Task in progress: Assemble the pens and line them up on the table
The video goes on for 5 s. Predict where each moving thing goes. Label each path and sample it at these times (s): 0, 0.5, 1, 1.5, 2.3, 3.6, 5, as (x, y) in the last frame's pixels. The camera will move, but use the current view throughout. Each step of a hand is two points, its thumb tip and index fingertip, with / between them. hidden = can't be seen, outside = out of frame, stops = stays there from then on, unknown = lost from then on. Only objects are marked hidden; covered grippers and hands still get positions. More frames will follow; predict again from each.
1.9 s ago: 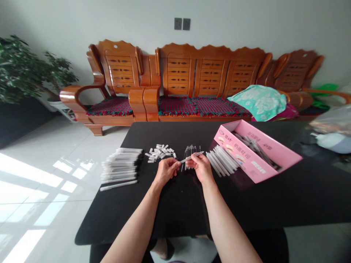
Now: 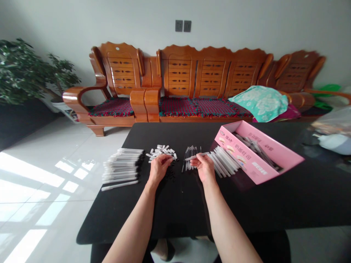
translucent white pen: (197, 156) (191, 161) (197, 156) (192, 159) (194, 160) (126, 151) hidden
small white pen cap: (169, 157) (172, 157) (176, 160) (178, 162) hidden hidden hidden
left hand: (173, 159)/(173, 159) (172, 157)/(173, 157) (175, 159)/(175, 158) (179, 161)/(178, 161) (185, 164)/(188, 164) (113, 154)/(119, 151) (170, 160)/(170, 162)
right hand: (198, 155)/(198, 156) (192, 159)/(188, 153) (196, 157)/(193, 154) (192, 158)/(189, 157) (194, 158)/(192, 160) (194, 155)/(190, 155) (204, 153)/(203, 155)

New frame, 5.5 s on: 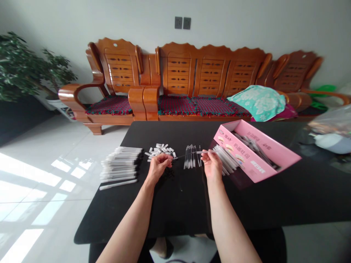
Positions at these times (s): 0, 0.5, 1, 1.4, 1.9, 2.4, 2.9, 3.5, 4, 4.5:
translucent white pen barrel: (207, 152) (205, 153) (203, 153) (201, 154) (203, 153) (202, 154) (194, 156) stops
left hand: (171, 159)/(172, 159) (173, 160)/(173, 160) (175, 160)/(174, 161) (172, 155)/(172, 156) (169, 166)/(171, 166) (171, 168)/(174, 169) (177, 159)/(178, 158) (179, 160)/(179, 161) stops
right hand: (208, 152)/(209, 151) (206, 152)/(207, 151) (204, 152)/(205, 152) (201, 153)/(202, 153) (203, 153)/(204, 153) (202, 154)/(202, 153) (195, 156)/(197, 154) stops

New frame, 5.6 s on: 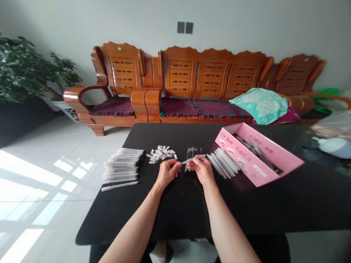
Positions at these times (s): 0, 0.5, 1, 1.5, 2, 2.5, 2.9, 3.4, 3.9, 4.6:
translucent white pen barrel: (193, 159) (193, 159) (193, 159) (196, 158) (193, 161) (200, 157) (195, 159) stops
small white pen cap: hidden hidden hidden hidden (165, 159) (172, 158) (179, 163) (180, 164) (183, 165) hidden
left hand: (181, 162)/(180, 169) (183, 164)/(180, 165) (183, 164)/(180, 166) (161, 154)/(161, 155) (169, 163)/(169, 162) (173, 159)/(173, 158) (181, 164)/(179, 164) (181, 164)/(180, 161) (185, 166)/(183, 168) (185, 165)/(186, 168)

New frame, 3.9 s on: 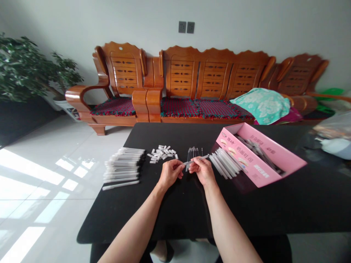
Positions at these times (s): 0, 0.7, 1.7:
translucent white pen barrel: (195, 160) (195, 160) (126, 152)
left hand: (186, 165)/(184, 168) (186, 165)/(186, 168) (116, 150)/(116, 150)

